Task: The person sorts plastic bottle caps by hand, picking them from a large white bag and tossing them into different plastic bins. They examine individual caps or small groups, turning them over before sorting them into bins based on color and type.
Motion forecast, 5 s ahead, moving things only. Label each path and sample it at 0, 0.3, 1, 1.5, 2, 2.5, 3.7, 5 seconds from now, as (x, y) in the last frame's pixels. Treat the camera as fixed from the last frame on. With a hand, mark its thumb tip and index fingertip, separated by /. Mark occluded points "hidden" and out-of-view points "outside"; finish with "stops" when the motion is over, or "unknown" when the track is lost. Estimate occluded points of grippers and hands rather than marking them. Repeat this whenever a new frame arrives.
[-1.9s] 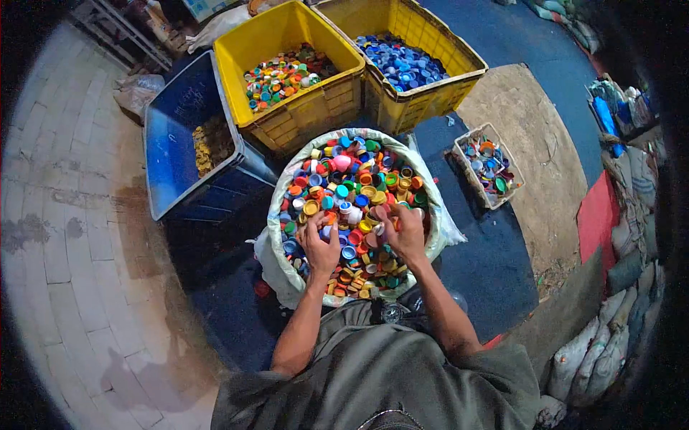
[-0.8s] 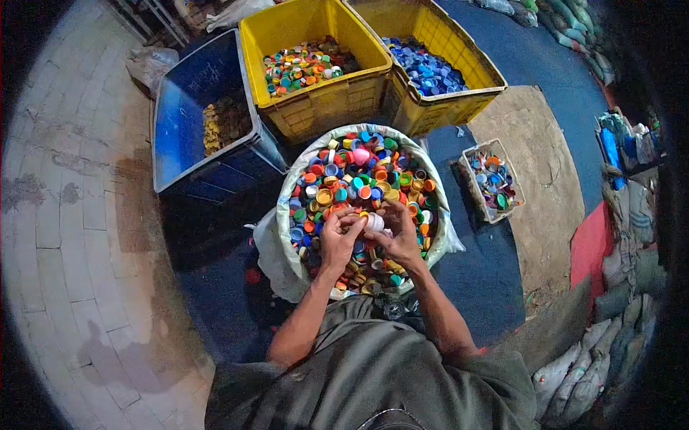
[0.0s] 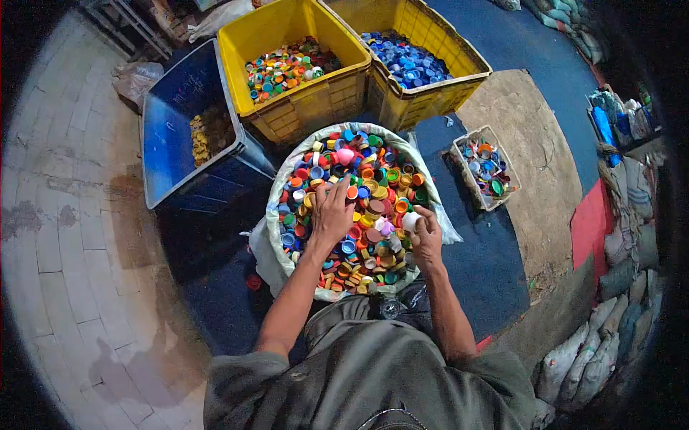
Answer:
bunch of large white caps: (410, 221) (413, 232) (371, 263) (371, 262) (372, 262) (371, 262) hidden hidden
orange and white cap: (352, 192) (350, 191) (364, 242) (369, 237) (370, 237) (365, 236) (376, 231) hidden
left hand: (352, 205)/(348, 177) (357, 196)/(350, 175) (364, 248)/(359, 235) (373, 243)/(360, 227) (373, 244)/(362, 227) (369, 238)/(364, 230) (373, 238)/(374, 232) (336, 231)/(348, 245)
right hand: (418, 218)/(415, 210) (421, 214)/(412, 219) (370, 253)/(368, 234) (376, 246)/(375, 230) (377, 246)/(376, 230) (370, 245)/(374, 230) (376, 236)/(377, 233) (370, 252)/(375, 238)

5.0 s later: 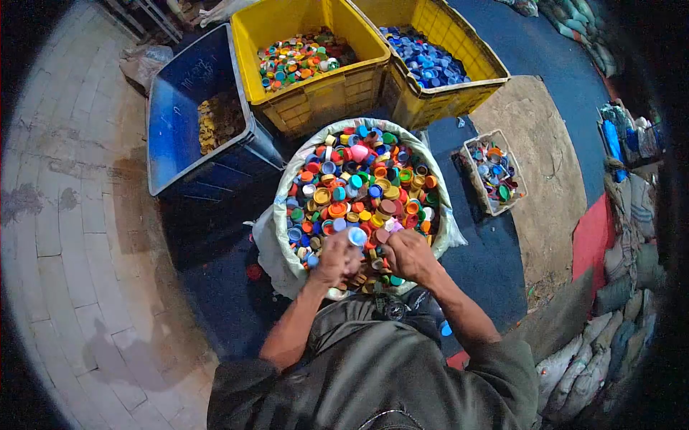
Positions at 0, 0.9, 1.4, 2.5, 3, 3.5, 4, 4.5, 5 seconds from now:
bunch of large white caps: hidden (420, 234) (423, 244) (400, 241) (404, 243) (411, 243) (427, 247) (428, 249) (413, 244)
pair of small white caps: hidden hidden hidden (307, 190) (309, 190) (315, 213) (334, 216) (354, 220) (375, 223)
left hand: (348, 232)/(358, 247) (346, 232)/(345, 243) (368, 223)/(355, 206) (301, 210)/(285, 197) (314, 196)/(299, 178) (318, 212)/(314, 205) (393, 233)/(389, 222) (392, 232)/(387, 223) (365, 207)/(385, 207)
right hand: (381, 255)/(387, 242) (436, 207)/(416, 220) (441, 221)/(422, 229) (420, 220)/(399, 218) (425, 220)/(403, 219) (431, 222)/(411, 219) (446, 230)/(430, 224) (445, 233)/(431, 227) (398, 234)/(397, 230)

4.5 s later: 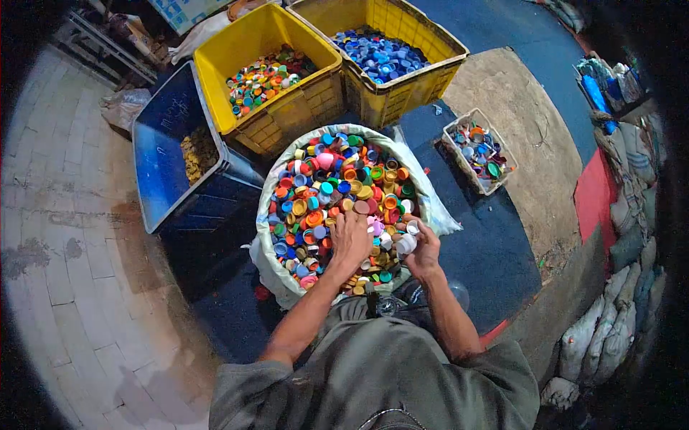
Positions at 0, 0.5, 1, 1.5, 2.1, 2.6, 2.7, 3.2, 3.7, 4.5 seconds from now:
bunch of large white caps: (407, 241) (387, 238) (364, 235) (246, 64) hidden hidden hidden hidden hidden hidden
pair of small white caps: (323, 225) (342, 225) (318, 228) hidden hidden hidden hidden hidden hidden hidden
bunch of teal caps: hidden hidden hidden hidden hidden (311, 205) (314, 209) (324, 226) (320, 228) hidden
left hand: (369, 230)/(363, 223) (330, 211)/(350, 207) (308, 217)/(319, 214) (193, 106)/(222, 100) (310, 214)/(295, 197) (317, 211)/(301, 193) (319, 214)/(309, 199) (323, 229)/(326, 221) (310, 227)/(314, 219) (332, 197)/(317, 177)
right hand: (421, 221)/(406, 218) (369, 231)/(370, 227) (376, 215)/(360, 208) (296, 72)/(293, 73) (388, 214)/(386, 198) (367, 228)/(372, 206) (353, 231)/(359, 204) (333, 239)/(335, 209) (339, 229)/(350, 207) (377, 229)/(385, 212)

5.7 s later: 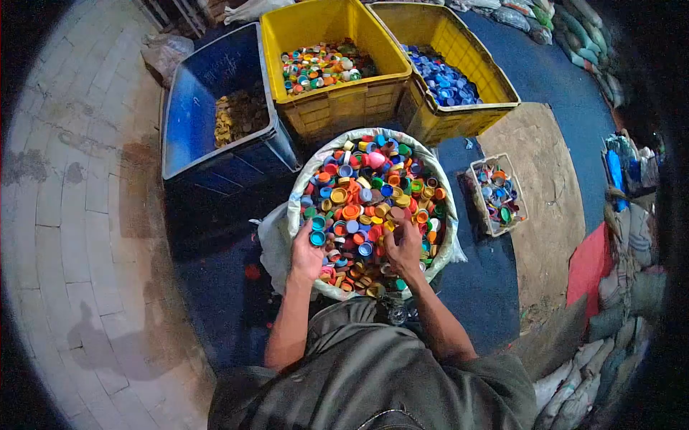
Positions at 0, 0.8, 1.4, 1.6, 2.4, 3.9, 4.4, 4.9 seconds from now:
bunch of teal caps: (317, 235) (318, 244) (313, 246) (312, 250) (324, 243) (346, 248) (344, 232) (341, 194)
bunch of teal caps: hidden hidden hidden hidden hidden (372, 220) (387, 227) (378, 195)
left hand: (310, 220)/(318, 216) (309, 230)/(317, 228) (306, 229)/(309, 228) (307, 232)/(309, 231) (341, 241)/(329, 226) (364, 237)/(363, 222) (337, 219)/(346, 213) (323, 178)/(342, 176)
right hand: (390, 232)/(396, 222) (364, 220)/(368, 201) (360, 218)/(365, 202) (359, 232)/(362, 218) (357, 268)/(346, 256) (373, 225)/(374, 205) (397, 214)/(384, 206) (393, 193)/(376, 181)

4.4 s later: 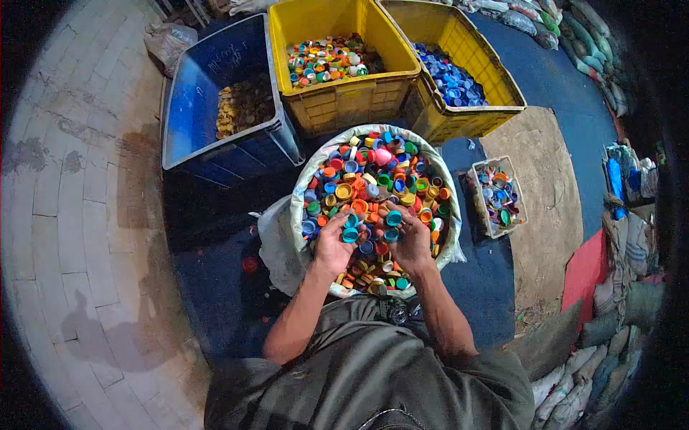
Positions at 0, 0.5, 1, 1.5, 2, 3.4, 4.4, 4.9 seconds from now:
bunch of teal caps: (350, 229) (348, 190) hidden hidden hidden hidden hidden hidden
bunch of teal caps: (393, 226) (386, 193) (365, 62) hidden hidden hidden hidden hidden
bunch of gold caps: hidden hidden hidden (344, 192) (343, 190) (318, 211) (313, 207) (327, 225)
bunch of dark gold caps: hidden hidden hidden hidden hidden (389, 205) (421, 244) hidden
left hand: (343, 215)/(352, 210) (330, 173)/(350, 172) (293, 75)/(309, 86) (342, 195)/(333, 181) (349, 199)/(339, 184) (332, 209)/(323, 202) (328, 200)/(322, 195) (322, 211)/(331, 204)
right hand: (404, 213)/(391, 204) (401, 192)/(384, 179) (409, 86)/(398, 83) (421, 205)/(420, 191) (416, 220)/(416, 207) (387, 215)/(399, 196) (429, 237)/(420, 225) (392, 208)/(401, 196)

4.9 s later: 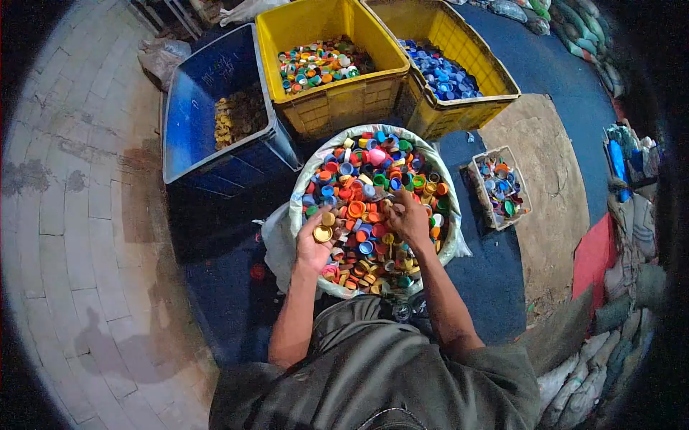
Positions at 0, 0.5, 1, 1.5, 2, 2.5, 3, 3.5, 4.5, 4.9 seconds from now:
bunch of gold caps: (324, 228) (339, 236) (362, 239) (362, 234) (363, 230) (364, 226) (317, 223) (217, 144) hidden hidden
bunch of dark gold caps: hidden hidden hidden hidden hidden (408, 220) (375, 217) (225, 118) hidden hidden
left hand: (319, 215)/(328, 207) (335, 219)/(343, 217) (372, 211)/(380, 216) (373, 210)/(382, 213) (375, 211)/(377, 209) (358, 204)/(375, 201) (301, 206)/(313, 205) (191, 158)/(223, 152) (347, 234)/(346, 210) (350, 232)/(352, 215)
right hand: (388, 207)/(397, 194) (382, 207)/(400, 189) (378, 229)/(390, 201) (379, 221)/(397, 197) (385, 213)/(390, 203) (416, 200)/(404, 193) (381, 198)/(372, 202) (301, 126)/(300, 127) (401, 236)/(405, 227) (398, 237)/(403, 229)

